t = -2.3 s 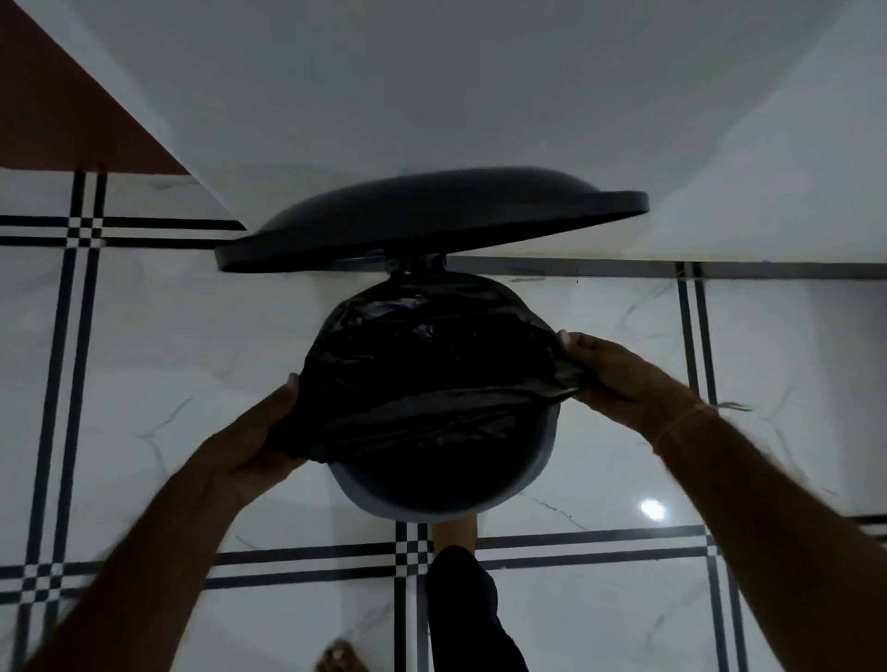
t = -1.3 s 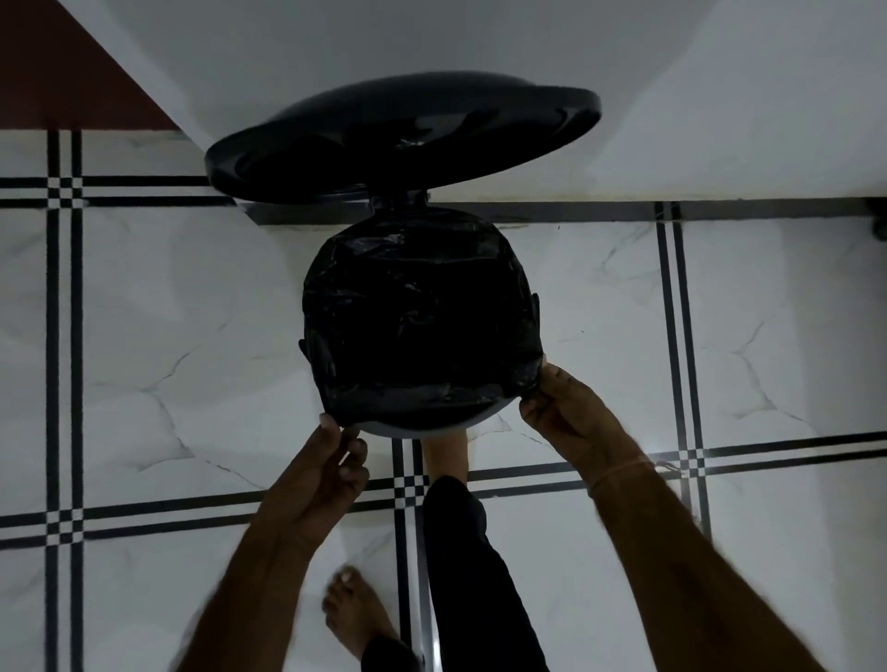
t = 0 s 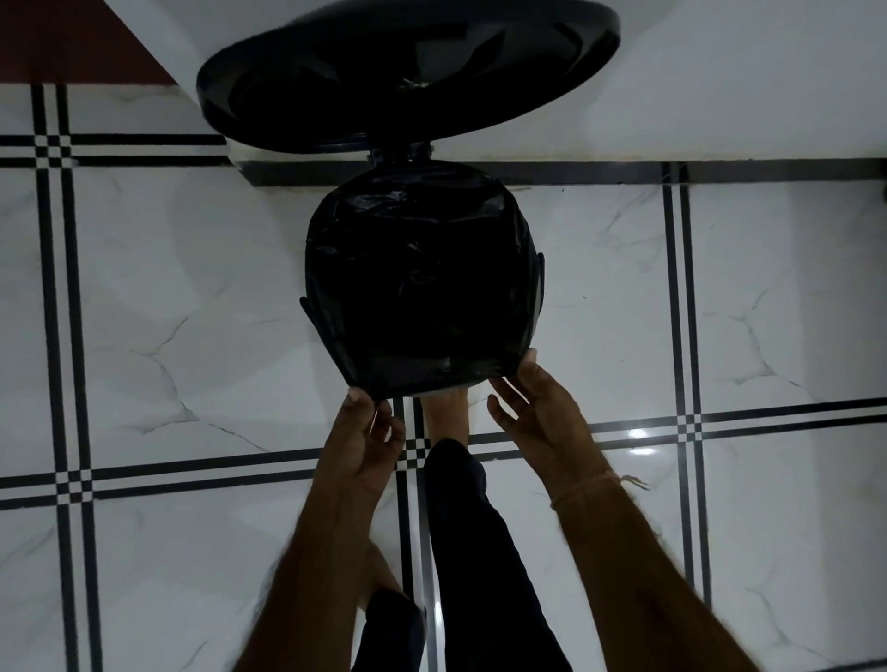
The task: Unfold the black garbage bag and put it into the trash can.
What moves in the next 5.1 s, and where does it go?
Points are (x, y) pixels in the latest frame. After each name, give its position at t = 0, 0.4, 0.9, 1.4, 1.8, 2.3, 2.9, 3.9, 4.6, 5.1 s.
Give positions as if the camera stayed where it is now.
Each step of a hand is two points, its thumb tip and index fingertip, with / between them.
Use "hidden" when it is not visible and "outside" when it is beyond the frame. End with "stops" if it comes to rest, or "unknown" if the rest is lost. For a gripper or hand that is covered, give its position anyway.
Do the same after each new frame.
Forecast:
left hand: (363, 390)/(369, 382) (367, 381)/(378, 376) (381, 378)/(377, 373) (339, 342)/(349, 353) (338, 344)/(344, 349) (343, 351)/(347, 353) (339, 351)/(363, 350) (324, 325)/(351, 327) (317, 284)/(308, 302) unknown
right hand: (523, 353)/(503, 356) (496, 379)/(460, 378) (485, 364)/(477, 364) (538, 322)/(542, 329) (525, 323)/(525, 339) (551, 303)/(530, 311) (532, 300)/(513, 301) (551, 300)/(513, 295) (535, 266)/(534, 266) unknown

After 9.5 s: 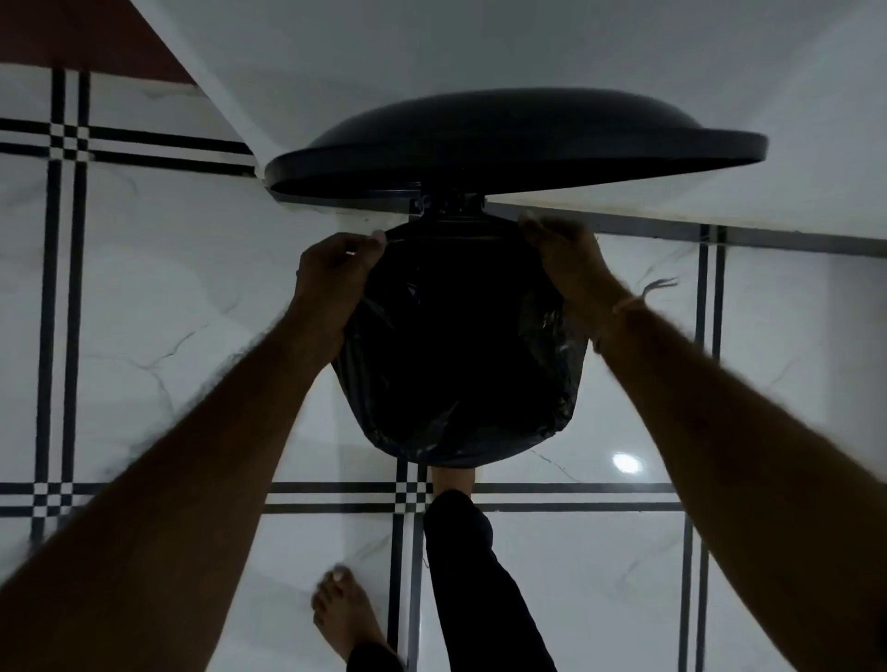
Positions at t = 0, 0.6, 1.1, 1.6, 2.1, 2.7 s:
black garbage bag: (457, 341) (461, 339) (463, 340) (460, 345) (460, 347) (481, 393)
left hand: (385, 231)/(387, 258) (394, 213)/(400, 228) (313, 282)/(332, 320) (346, 409)/(381, 404) (405, 442)/(427, 439) (213, 228)/(226, 198)
right hand: (523, 214)/(518, 246) (513, 207)/(507, 224) (578, 271)/(576, 281) (590, 383)/(550, 377) (542, 427)/(515, 427) (839, 135)/(772, 126)

